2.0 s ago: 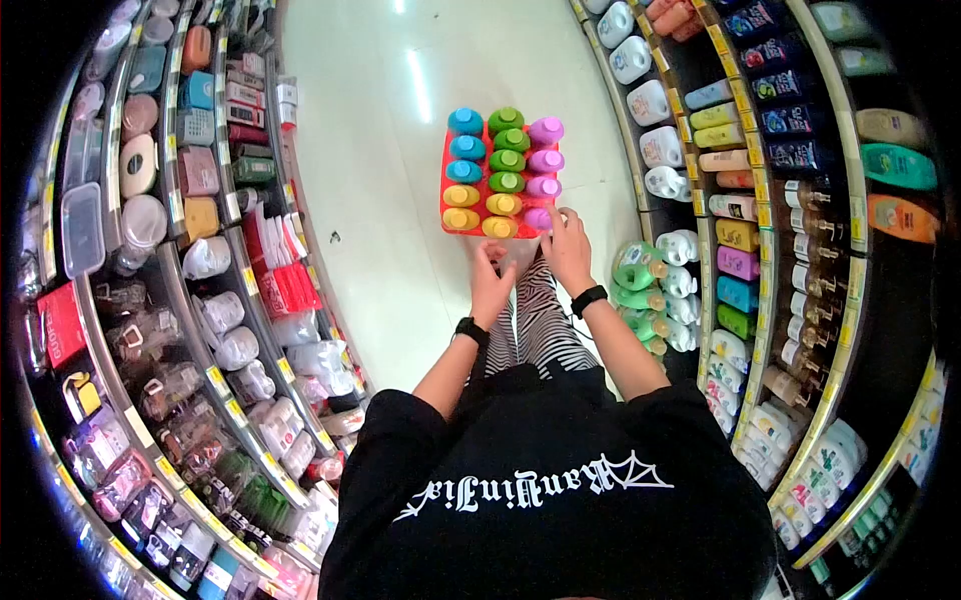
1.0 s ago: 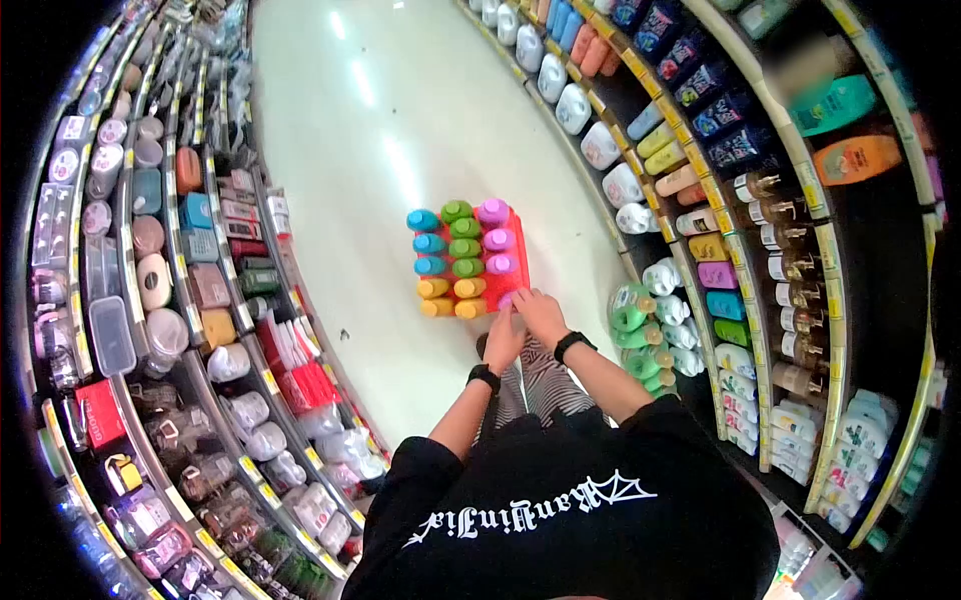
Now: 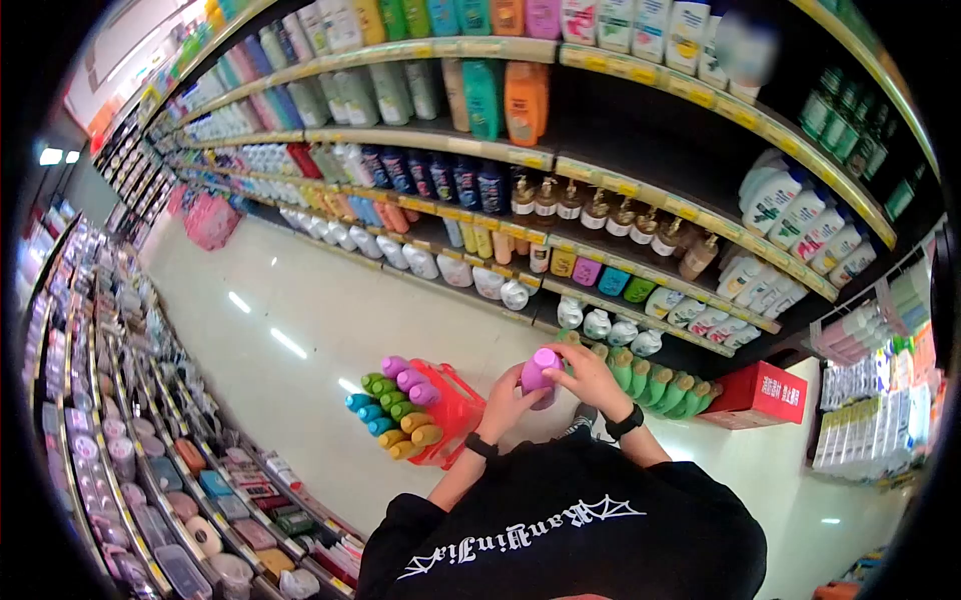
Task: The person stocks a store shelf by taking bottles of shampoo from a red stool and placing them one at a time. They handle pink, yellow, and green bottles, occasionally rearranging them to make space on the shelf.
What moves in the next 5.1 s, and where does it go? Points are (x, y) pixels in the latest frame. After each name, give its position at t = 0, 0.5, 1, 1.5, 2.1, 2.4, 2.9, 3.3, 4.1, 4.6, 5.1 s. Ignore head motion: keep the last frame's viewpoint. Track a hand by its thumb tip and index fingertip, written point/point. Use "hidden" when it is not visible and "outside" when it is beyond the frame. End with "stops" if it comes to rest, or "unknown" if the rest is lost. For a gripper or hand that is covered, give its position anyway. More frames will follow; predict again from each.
pink shampoo bottle: (541, 375) (679, 282) (732, 268) (745, 201) (740, 181) (740, 183) (736, 181) (737, 175) stops
left hand: (546, 391)/(533, 367) (683, 293)/(672, 274) (740, 278)/(732, 252) (743, 213)/(736, 171) (736, 208)/(725, 171) (731, 216)/(720, 179) (724, 203)/(716, 179) (728, 197)/(726, 176) (604, 270)/(579, 244) (434, 350)/(412, 336) (392, 386)/(381, 384)
right hand: (545, 375)/(548, 347) (689, 304)/(693, 282) (711, 297)/(721, 283) (738, 214)/(753, 191) (730, 215)/(749, 200) (729, 219)/(744, 205) (734, 200)/(740, 195) (733, 204)/(736, 195) (623, 264)/(615, 263) (451, 345)/(445, 341) (399, 381)/(400, 375)

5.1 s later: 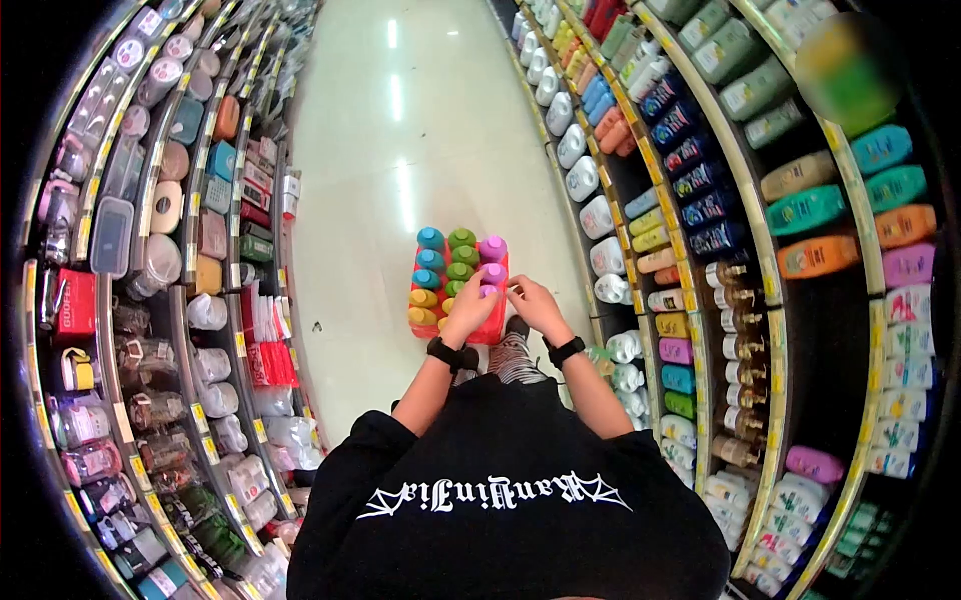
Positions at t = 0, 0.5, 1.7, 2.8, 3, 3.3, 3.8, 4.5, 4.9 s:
pink shampoo bottle: (488, 292) (486, 298) (521, 316) (706, 446) (730, 465) (756, 495) (792, 492) (806, 474) (806, 473)
left hand: (496, 290)/(484, 270) (488, 293)/(484, 287) (525, 335)/(521, 307) (711, 465)/(721, 442) (731, 484)/(743, 461) (755, 515)/(775, 501) (786, 503)/(808, 496) (797, 482)/(816, 461) (792, 479)/(808, 457)
right hand: (506, 292)/(510, 285) (500, 307)/(495, 285) (530, 325)/(539, 308) (694, 466)/(710, 456) (713, 478)/(727, 473) (739, 492)/(759, 496) (779, 489)/(800, 498) (784, 477)/(798, 487) (780, 478)/(794, 489)

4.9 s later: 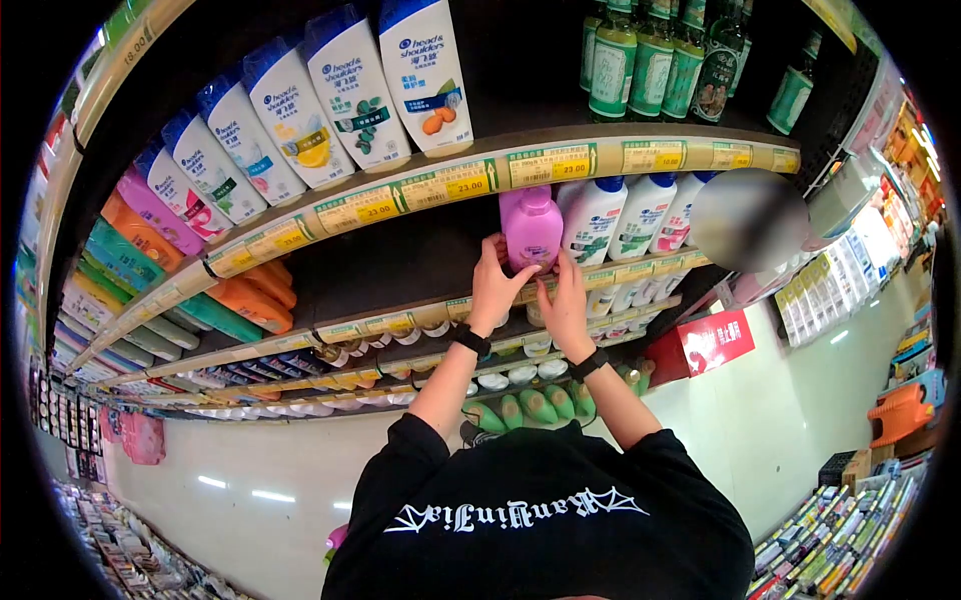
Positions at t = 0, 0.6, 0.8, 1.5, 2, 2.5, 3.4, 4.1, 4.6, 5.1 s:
pink shampoo bottle: (533, 232) (531, 228) (528, 225) (522, 213) stops
pink shampoo bottle: (361, 540) (361, 540) (361, 540) (361, 540) (361, 540) (361, 540) (361, 540) (365, 542) (374, 546) (371, 574)
left hand: (538, 265)/(506, 235) (527, 265)/(506, 235) (519, 255)/(501, 230) (511, 278)/(493, 246) (423, 419)/(401, 402) (360, 553)/(338, 547) (356, 570)/(348, 569) (363, 549)/(359, 551) (379, 558)/(362, 553) (385, 585)/(364, 574)
right hand: (541, 282)/(561, 249) (538, 280)/(560, 246) (533, 278)/(554, 241) (530, 294)/(535, 261) (422, 414)/(416, 408) (352, 554)/(346, 551) (347, 558)/(337, 552) (364, 544)/(356, 545) (371, 562)/(359, 553) (364, 598)/(349, 582)

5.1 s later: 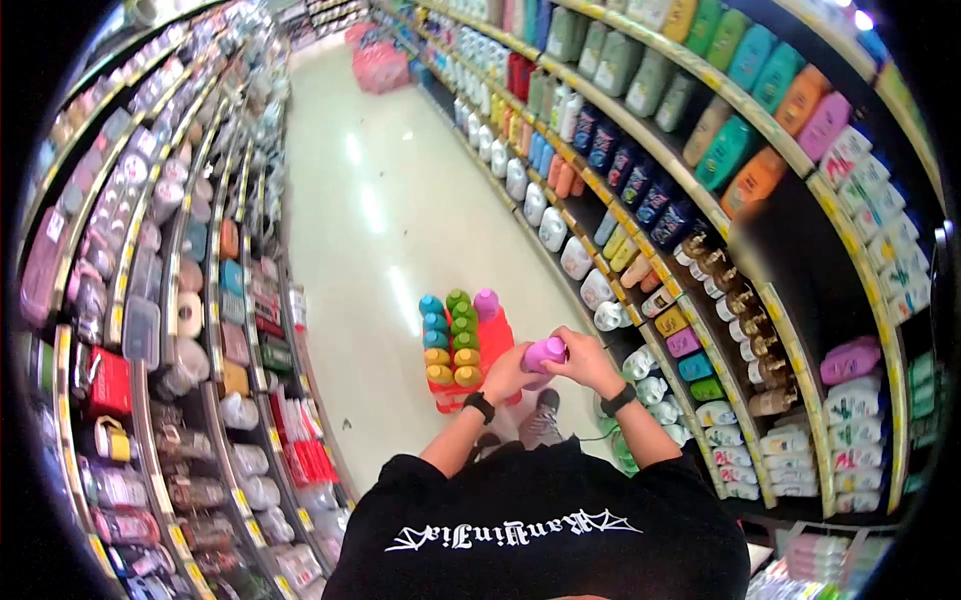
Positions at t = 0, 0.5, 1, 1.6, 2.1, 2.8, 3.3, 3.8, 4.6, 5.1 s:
pink shampoo bottle: (542, 357) (682, 357) (795, 397) (832, 393) (845, 375) stops
left hand: (544, 378)/(537, 349) (693, 377)/(684, 347) (801, 414)/(805, 385) (836, 408)/(843, 382) (844, 388)/(852, 361) (828, 376)/(839, 355) (819, 386)/(834, 357) (745, 375)/(746, 334) (512, 410)/(482, 379) (454, 406)/(427, 379)
right hand: (543, 363)/(556, 340) (693, 375)/(695, 362) (787, 415)/(799, 408) (820, 407)/(835, 403) (831, 391)/(846, 390) (827, 392)/(844, 393) (807, 423)/(824, 418) (770, 390)/(784, 377) (565, 392)/(567, 378) (489, 381)/(487, 367)

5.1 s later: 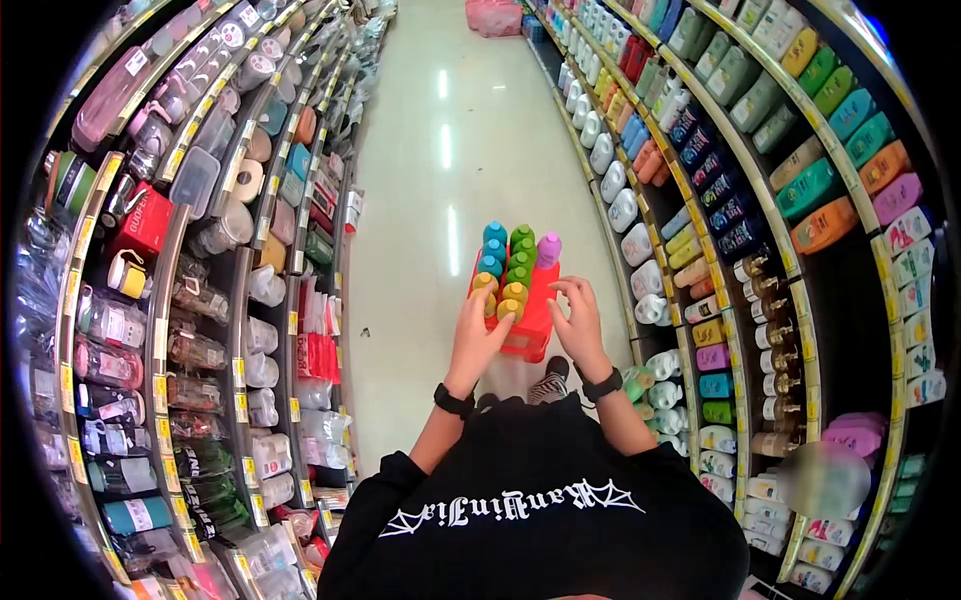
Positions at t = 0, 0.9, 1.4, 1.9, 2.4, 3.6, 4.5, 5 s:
pink shampoo bottle: (548, 249) (551, 249) (549, 259) (587, 265) (642, 288) (789, 458) (841, 453) (848, 454)
left hand: (510, 316)/(492, 282) (570, 244)/(546, 242) (566, 249)/(547, 242) (599, 266)/(580, 250) (647, 301)/(642, 281) (784, 477)/(789, 458) (836, 463)/(845, 438) (842, 459)/(853, 437)
right hand: (551, 303)/(554, 288) (568, 242)/(565, 220) (559, 254)/(551, 237) (596, 256)/(594, 244) (661, 270)/(670, 259) (772, 475)/(800, 477) (832, 449)/(842, 469) (837, 442)/(845, 468)

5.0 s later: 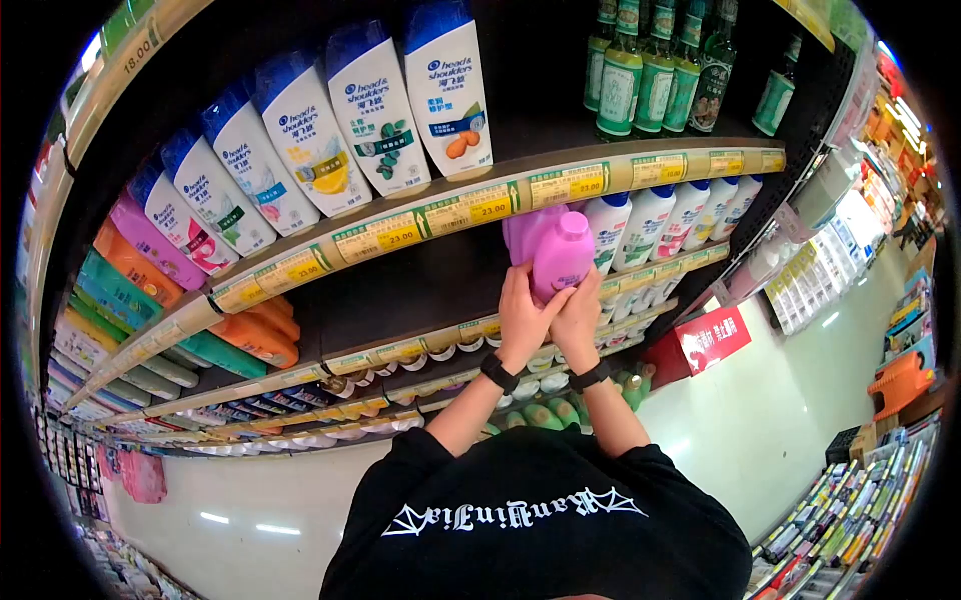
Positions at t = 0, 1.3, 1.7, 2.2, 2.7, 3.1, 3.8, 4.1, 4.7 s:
pink shampoo bottle: (563, 256) (546, 246) stops
left hand: (569, 290)/(536, 262) (545, 279)/(518, 254) (527, 366)/(503, 345) (477, 495)/(449, 491) outside outside outside outside outside
right hand: (542, 290)/(586, 258) (539, 298)/(577, 257) (572, 344)/(585, 310) (487, 461)/(479, 446) (432, 586)/(425, 579) outside outside outside outside

